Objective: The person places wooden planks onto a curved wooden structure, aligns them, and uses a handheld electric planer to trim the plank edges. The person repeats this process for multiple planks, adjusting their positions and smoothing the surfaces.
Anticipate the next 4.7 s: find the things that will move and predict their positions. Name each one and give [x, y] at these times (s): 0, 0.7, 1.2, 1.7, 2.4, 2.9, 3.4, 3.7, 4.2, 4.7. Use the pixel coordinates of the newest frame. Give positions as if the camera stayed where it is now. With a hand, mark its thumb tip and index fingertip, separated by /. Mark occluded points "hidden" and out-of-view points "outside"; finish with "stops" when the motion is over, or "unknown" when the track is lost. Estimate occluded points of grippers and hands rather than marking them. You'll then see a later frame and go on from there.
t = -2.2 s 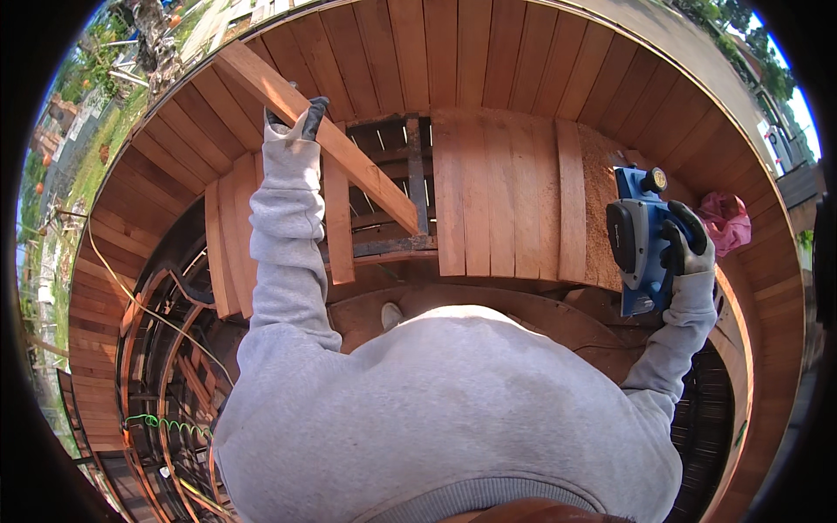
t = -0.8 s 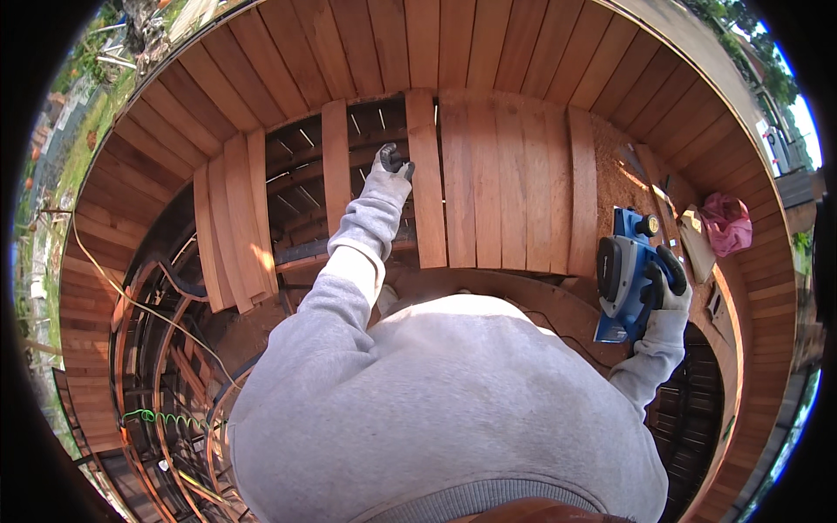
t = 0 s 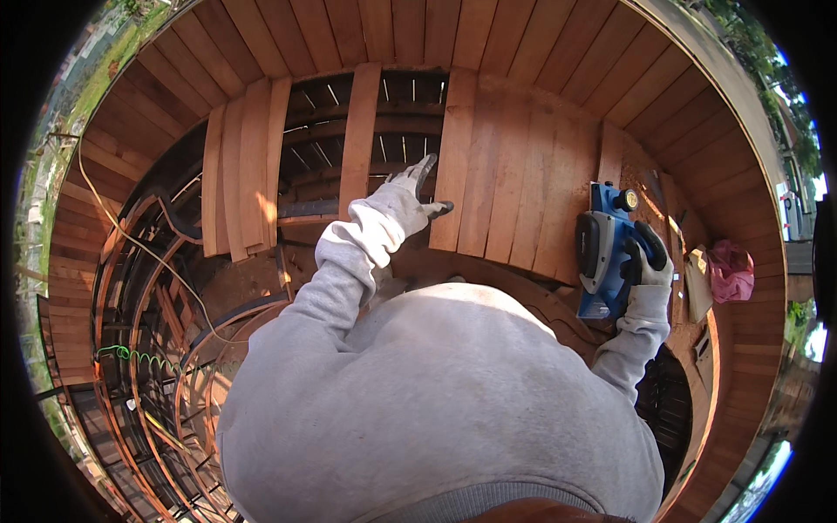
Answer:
blue electric planer: [607, 251] [601, 243] [602, 244] [605, 247] [638, 263] [647, 273] stops
wooden plank: [611, 160] [611, 160] [611, 160] [611, 160] [611, 160] [609, 182] [574, 192] [569, 177] [554, 144] [582, 146]
left hand: [441, 203]/[423, 152] [431, 259]/[432, 192] [420, 233]/[414, 173] [357, 163]/[333, 154] [352, 164]/[339, 156] [355, 161]/[345, 156] stops
right hand: [633, 241]/[639, 224] [624, 230]/[631, 214] [622, 228]/[632, 210] [626, 231]/[645, 212] [657, 247]/[681, 237] [591, 199]/[614, 191] [570, 185]/[592, 189] [570, 155]/[595, 182] [551, 142]/[575, 143] [561, 152]/[568, 131]

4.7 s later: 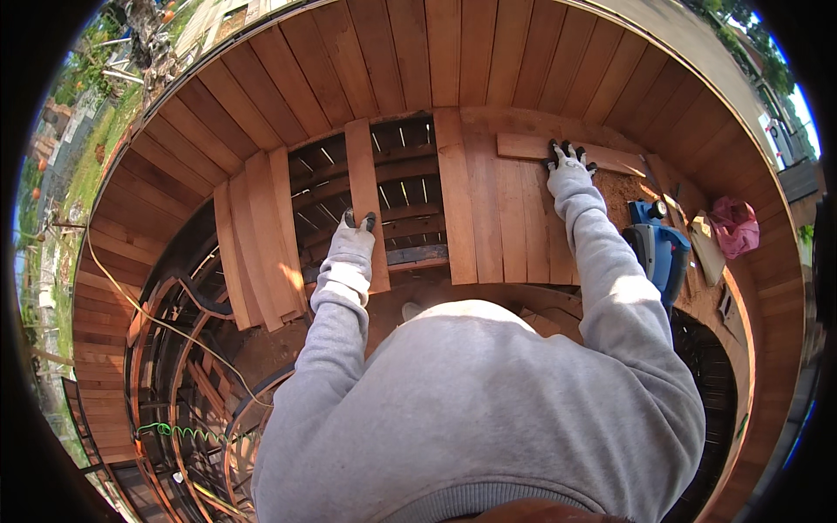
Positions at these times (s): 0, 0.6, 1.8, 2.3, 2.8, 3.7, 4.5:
wooden plank: [365, 205] [418, 198] [430, 197] [434, 197] [354, 211] [348, 191] [348, 191]
wooden plank: [268, 235] [268, 235] [268, 235] [268, 235] [268, 235] [267, 221] [428, 204]
left hand: [371, 216]/[357, 211] [415, 206]/[404, 196] [399, 229]/[398, 226] [431, 207]/[419, 200] [352, 215]/[341, 216] [285, 239]/[247, 231] [406, 213]/[416, 198]
right hand: [552, 164]/[554, 143] [548, 203]/[560, 183] stops

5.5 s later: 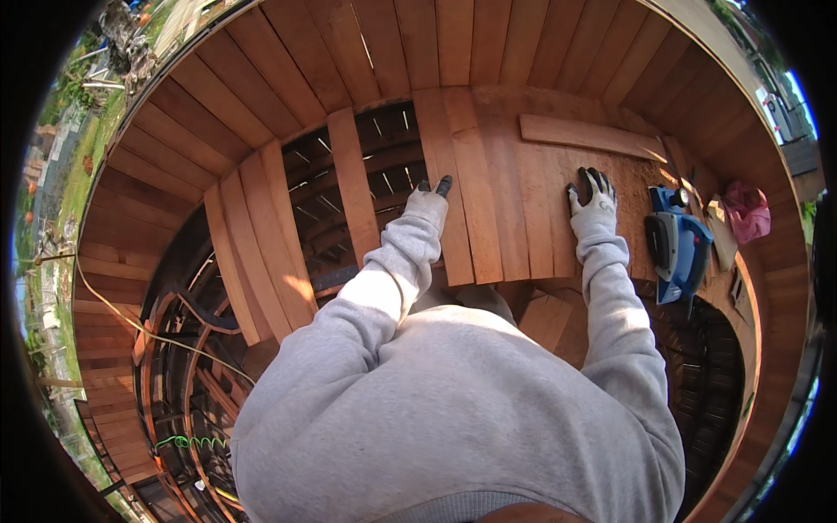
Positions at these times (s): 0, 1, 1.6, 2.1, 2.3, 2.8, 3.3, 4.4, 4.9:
left hand: [444, 186]/[428, 182] [444, 177]/[420, 183] [433, 207]/[447, 197] [438, 208]/[446, 197] [440, 207]/[445, 196] [435, 192]/[432, 183] [440, 180]/[424, 179] [449, 177]/[454, 155] [450, 176]/[454, 155]

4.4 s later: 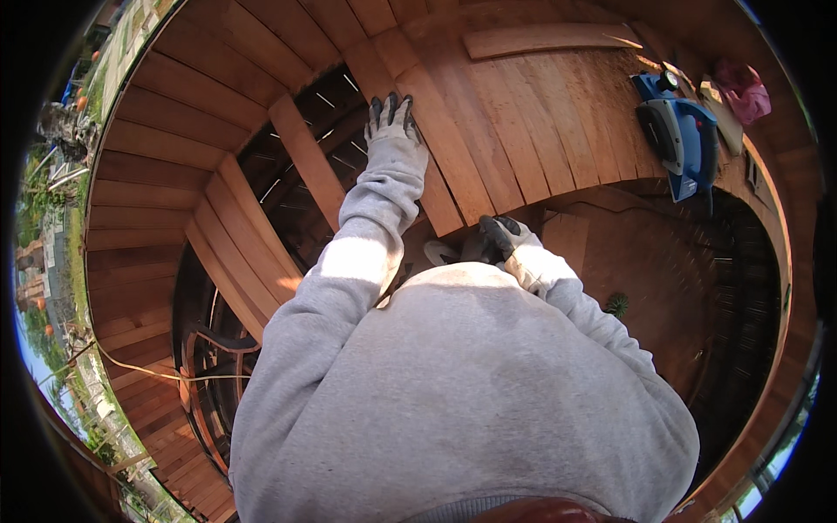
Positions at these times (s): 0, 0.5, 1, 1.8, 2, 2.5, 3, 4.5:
left hand: [410, 124]/[407, 101] [410, 123]/[407, 100] [409, 122]/[406, 99] [408, 122]/[406, 99] [412, 122]/[407, 100] [389, 116]/[375, 94] [309, 219]/[296, 207] [382, 165]/[376, 156]
right hand: [475, 229]/[482, 235] [471, 221]/[475, 232] [482, 211]/[487, 223] [482, 213]/[478, 222] [478, 214]/[478, 223] [487, 220]/[482, 225] [507, 220]/[503, 218] [557, 128]/[553, 113]

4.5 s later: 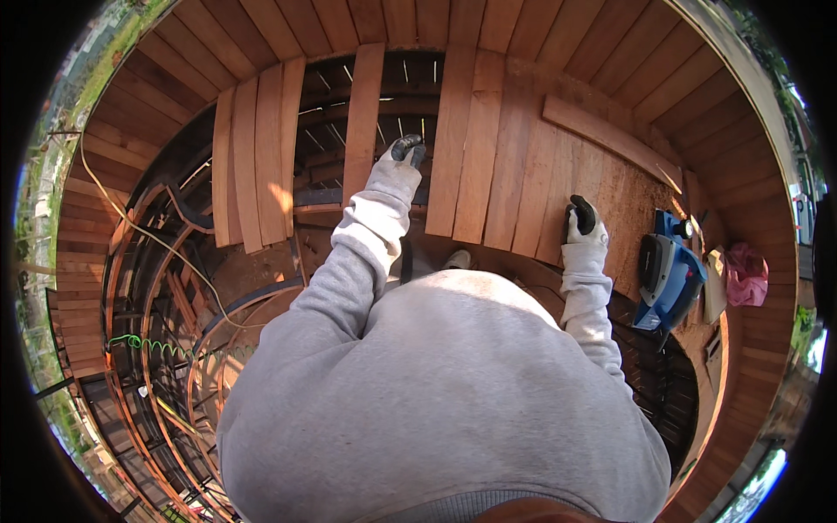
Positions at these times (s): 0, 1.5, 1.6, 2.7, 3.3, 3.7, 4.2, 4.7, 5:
blue electric planer: [668, 275] [664, 274] [664, 275] [665, 274] [663, 275] [664, 274] [655, 269] [663, 264] [624, 217]
wooden plank: [449, 140] [450, 141] [450, 141] [451, 142] [451, 141] [451, 141] [444, 140] [446, 96] [497, 70]
left hand: [419, 150]/[418, 140] [447, 106]/[436, 119] [448, 107]/[437, 118] [445, 108]/[435, 117] [446, 109]/[432, 112] [446, 110]/[431, 110] [441, 109]/[427, 111] [434, 62]/[432, 76] [479, 37]/[469, 32]
right hand: [573, 213]/[577, 200] [686, 268]/[694, 251] [686, 268]/[695, 252] [688, 266]/[696, 252] [686, 269]/[698, 250] [685, 268]/[698, 250] [674, 265]/[686, 247] [684, 275]/[698, 261] [673, 264]/[689, 236]

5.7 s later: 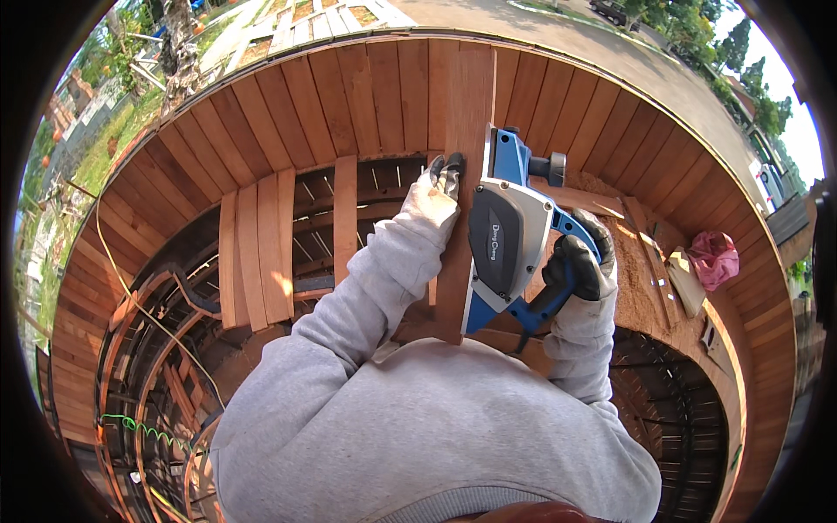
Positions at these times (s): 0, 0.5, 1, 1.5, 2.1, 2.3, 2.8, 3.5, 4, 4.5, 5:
blue electric planer: [513, 235] [544, 159] [599, 122] [596, 268] [571, 245] [571, 246] [574, 246] [578, 248] [576, 243] [505, 212] [490, 201]
wooden plank: [466, 177] [476, 211] [454, 202] [389, 241] [400, 234] [402, 237] [411, 236] [420, 234] [414, 223] [437, 149] [446, 161]
left hand: [430, 164]/[439, 158] [448, 187]/[455, 182] [419, 178]/[426, 171] [379, 201]/[376, 216] [392, 199]/[386, 211] [395, 204]/[388, 213] [404, 204]/[396, 213] [414, 200]/[407, 210] [407, 184]/[403, 194] [421, 117]/[421, 123] [429, 131]/[443, 138]
right hand: [574, 241]/[577, 215] [607, 167]/[602, 150] [663, 123]/[651, 108] [613, 236]/[616, 227] [586, 218]/[589, 209] [585, 221]/[590, 211] [590, 219]/[598, 211] [595, 221]/[598, 212] [596, 220]/[600, 209] [563, 210]/[564, 189] [557, 202]/[559, 181]

